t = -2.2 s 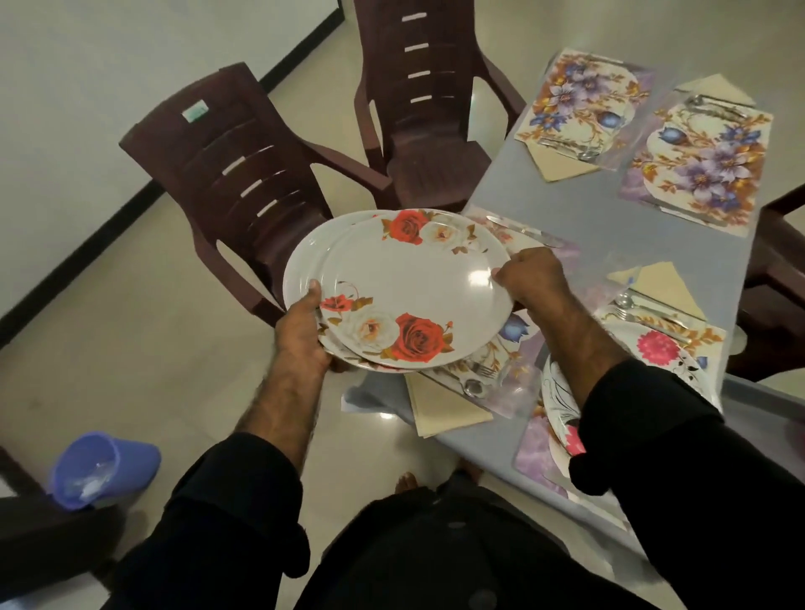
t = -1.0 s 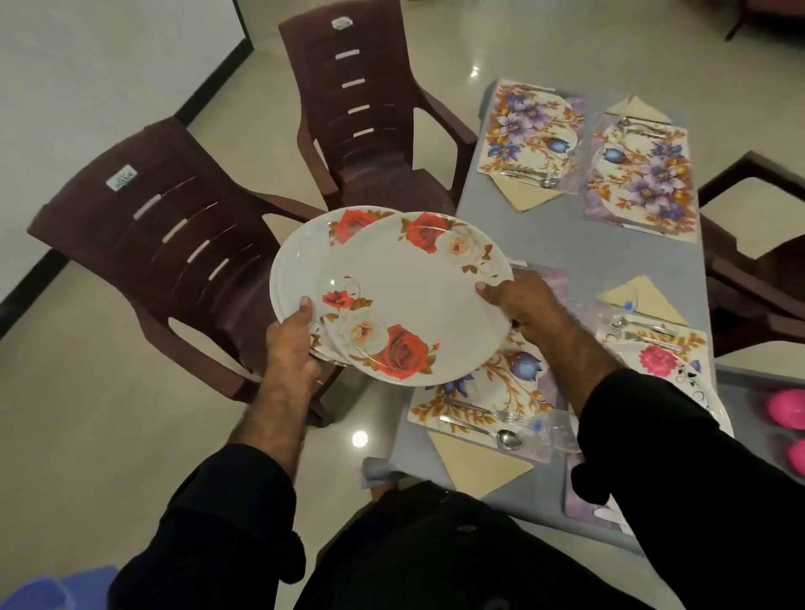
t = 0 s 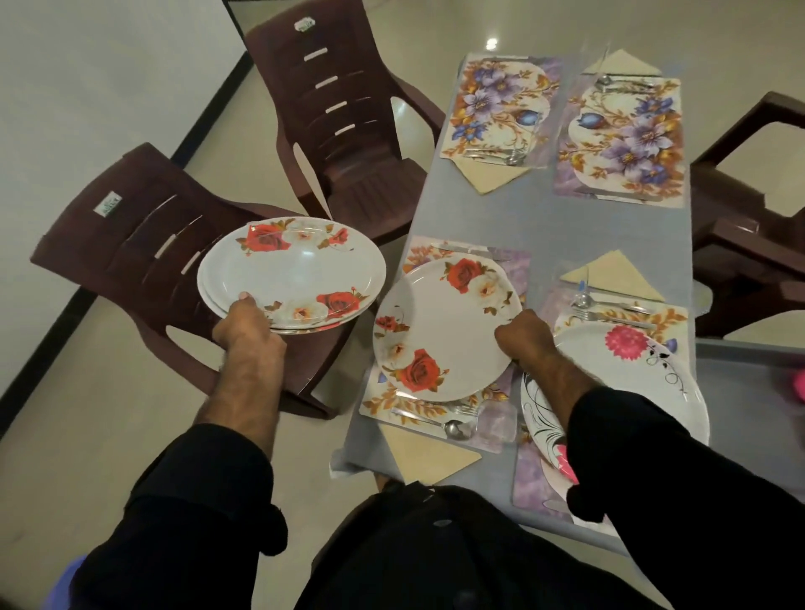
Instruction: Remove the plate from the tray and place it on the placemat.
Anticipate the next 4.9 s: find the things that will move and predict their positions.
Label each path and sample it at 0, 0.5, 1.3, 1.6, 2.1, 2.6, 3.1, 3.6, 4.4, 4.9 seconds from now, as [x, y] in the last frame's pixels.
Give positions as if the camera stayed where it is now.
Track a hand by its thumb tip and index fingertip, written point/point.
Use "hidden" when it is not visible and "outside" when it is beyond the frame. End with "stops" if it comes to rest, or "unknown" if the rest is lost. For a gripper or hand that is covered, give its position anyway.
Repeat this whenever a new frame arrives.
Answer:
white plate with red roses: [292, 273] [311, 264] [309, 265] [306, 264] [314, 261] [313, 263] [317, 267] [327, 270] [288, 307] [130, 397]
white plate with red roses: [289, 279] [308, 271] [306, 271] [303, 270] [312, 267] [310, 269] [315, 274] [325, 276] [286, 312] hidden
left hand: [256, 293]/[252, 302] [270, 284]/[267, 293] [265, 285]/[264, 297] [263, 285]/[261, 298] [272, 279]/[274, 293] [270, 283]/[270, 294] [272, 286]/[274, 298] [279, 287]/[280, 299] [235, 332]/[236, 342] [57, 436]/[88, 430]
right hand: [502, 333]/[516, 323] [506, 334]/[517, 334] [516, 323]/[527, 330] [511, 317]/[523, 322] [508, 331]/[525, 332] [519, 326]/[532, 328] [524, 328]/[540, 329] [513, 336]/[518, 332] [436, 316]/[448, 326] [181, 376]/[201, 369]

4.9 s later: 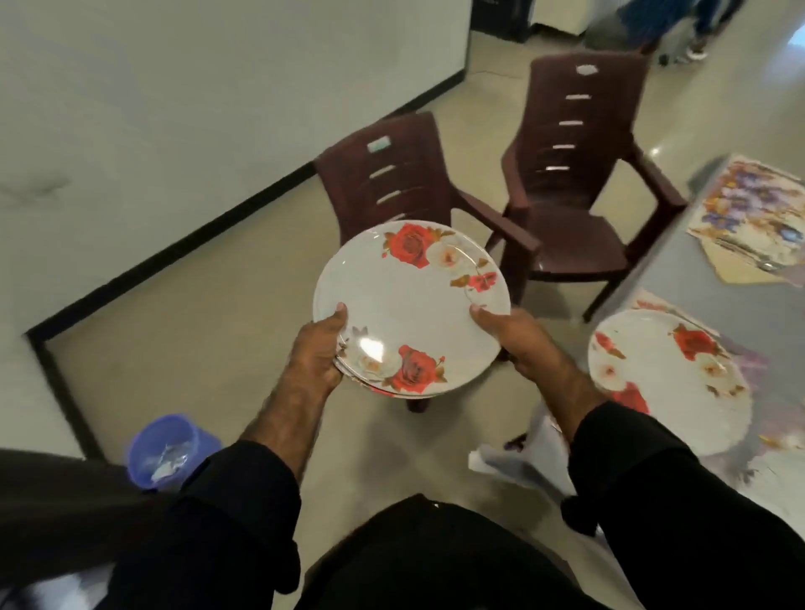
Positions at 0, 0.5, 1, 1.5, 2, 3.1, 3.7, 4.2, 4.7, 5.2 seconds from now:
white plate with red roses: [411, 307] [264, 296] [194, 242] [192, 176] [245, 95] [429, 23] [537, 16] [633, 22] [735, 41] [787, 90]
white plate with red roses: hidden hidden hidden hidden hidden hidden hidden hidden [737, 40] outside
left hand: [350, 309]/[356, 316] [202, 305]/[222, 309] [137, 250]/[155, 264] [152, 174]/[161, 192] [214, 77]/[217, 98] outside/[421, 18] outside/[540, 11] outside/[639, 14] [780, 12]/[761, 35] outside
right hand: [471, 310]/[471, 313] [308, 280]/[313, 285] [228, 214]/[241, 228] [220, 161]/[229, 172] [267, 83]/[273, 95] [446, 21]/[447, 29] [547, 20]/[548, 29] [643, 26]/[640, 39] [735, 46]/[730, 58] [771, 87]/[768, 98]

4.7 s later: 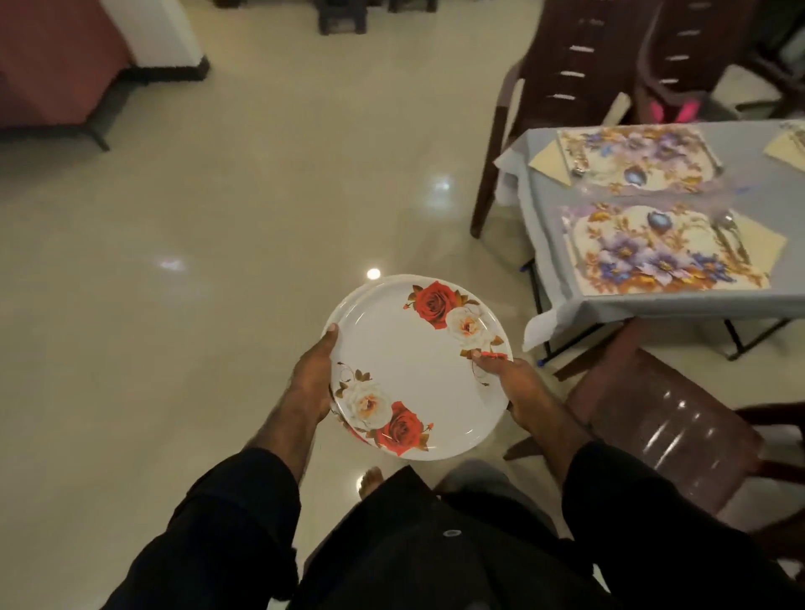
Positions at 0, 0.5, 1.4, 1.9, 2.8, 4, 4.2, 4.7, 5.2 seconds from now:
white plate with red roses: [423, 367] [517, 271] [724, 267] [666, 249] [636, 253] [637, 255] [640, 258] [644, 249] [641, 251]
white plate with red roses: [415, 367] [504, 238] [681, 104] [687, 77] [713, 76] [712, 77] [711, 75] [703, 77] [710, 85]
left hand: [339, 325]/[350, 341] [476, 191]/[470, 215] [659, 80]/[645, 84] [657, 58]/[639, 62] [686, 58]/[668, 63] [682, 60]/[667, 64] [680, 59]/[666, 61] [675, 57]/[659, 59] [680, 66]/[664, 71]
right hand: [473, 356]/[474, 356] [572, 272]/[569, 272] [749, 278]/[748, 287] [711, 244]/[703, 266] [658, 289]/[660, 293] [678, 285]/[669, 296] [679, 288]/[670, 297] [675, 281]/[670, 289] [660, 281]/[664, 298]

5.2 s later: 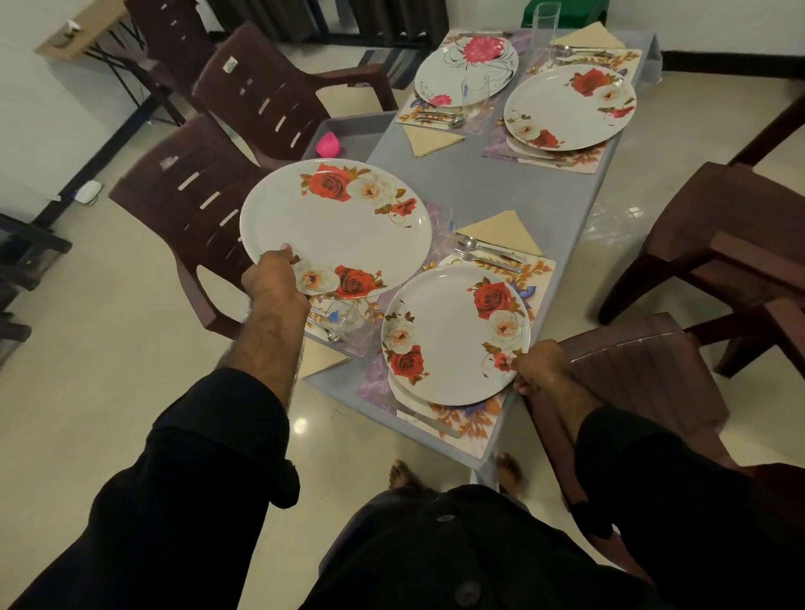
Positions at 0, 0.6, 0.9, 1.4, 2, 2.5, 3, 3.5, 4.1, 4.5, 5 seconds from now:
white plate with red roses: [336, 229] [339, 233] [346, 227] [332, 220] [252, 181] [302, 216] [348, 261] [353, 253] stops
left hand: [295, 248]/[288, 255] [298, 251]/[291, 258] [302, 241]/[294, 252] [283, 238]/[281, 243] [202, 206]/[204, 189] [249, 221]/[254, 216] [298, 261]/[299, 257] [310, 256]/[307, 249] [313, 243]/[314, 237] [308, 246]/[307, 244] [307, 240]/[308, 241]
right hand: [503, 360]/[521, 367] [514, 364]/[525, 370] [501, 353]/[537, 349] [427, 261]/[417, 297] [294, 201]/[298, 216] [344, 233]/[352, 227] [384, 266]/[390, 263] [397, 265]/[400, 264] [387, 253]/[404, 255] [382, 248]/[406, 255] [383, 255]/[406, 260]

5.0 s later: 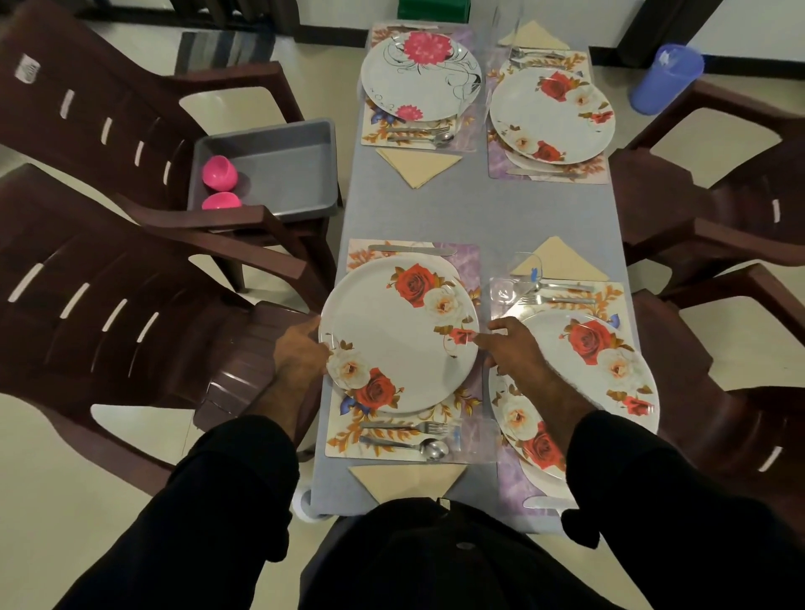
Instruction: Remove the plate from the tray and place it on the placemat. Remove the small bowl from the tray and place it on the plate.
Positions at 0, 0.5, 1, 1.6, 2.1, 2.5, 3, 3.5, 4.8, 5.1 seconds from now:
left hand: [328, 333]/[325, 332] [334, 339]/[327, 334] [338, 353]/[327, 339] [272, 376]/[238, 363] [58, 586]/[8, 570] outside outside outside outside outside
right hand: [470, 332]/[489, 327] [472, 326]/[490, 322] [473, 326]/[489, 323] [396, 324]/[410, 321] [115, 547]/[137, 506] outside outside outside outside/[10, 56] [39, 16]/[67, 16]

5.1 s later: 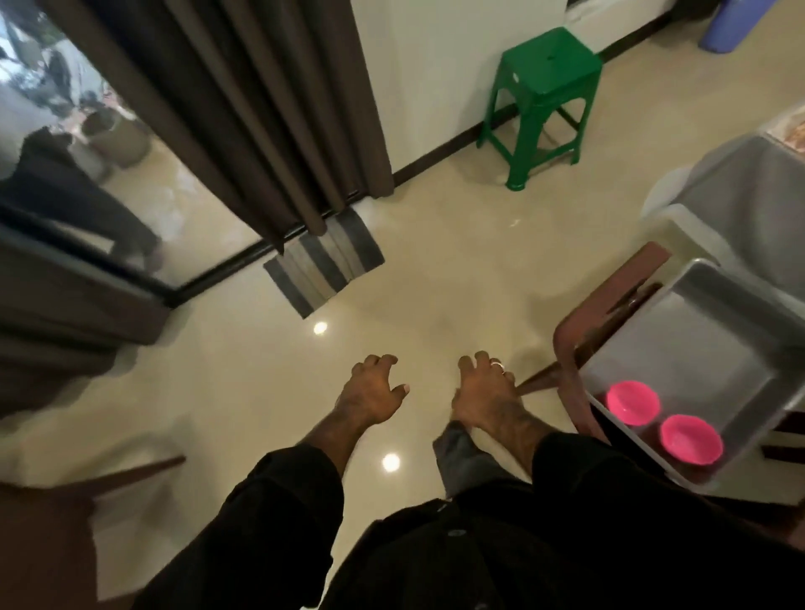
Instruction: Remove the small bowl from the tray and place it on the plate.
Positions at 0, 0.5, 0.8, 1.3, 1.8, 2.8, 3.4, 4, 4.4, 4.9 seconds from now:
small pink bowl: [633, 402] [633, 402] [633, 402] [633, 402] [633, 402] [718, 350] outside outside outside outside
small pink bowl: [691, 439] [691, 439] [691, 439] [691, 439] [691, 439] [697, 382] outside outside outside outside
left hand: [405, 385]/[392, 359] [451, 227]/[451, 209] [530, 196]/[542, 183] [650, 251]/[667, 250] [695, 333]/[702, 340] [751, 344]/[746, 345] outside outside outside outside
right hand: [459, 398]/[465, 368] [520, 242]/[533, 229] [576, 275]/[592, 280] [635, 344]/[653, 365] [628, 397]/[643, 416] [702, 395]/[713, 397] outside outside outside outside

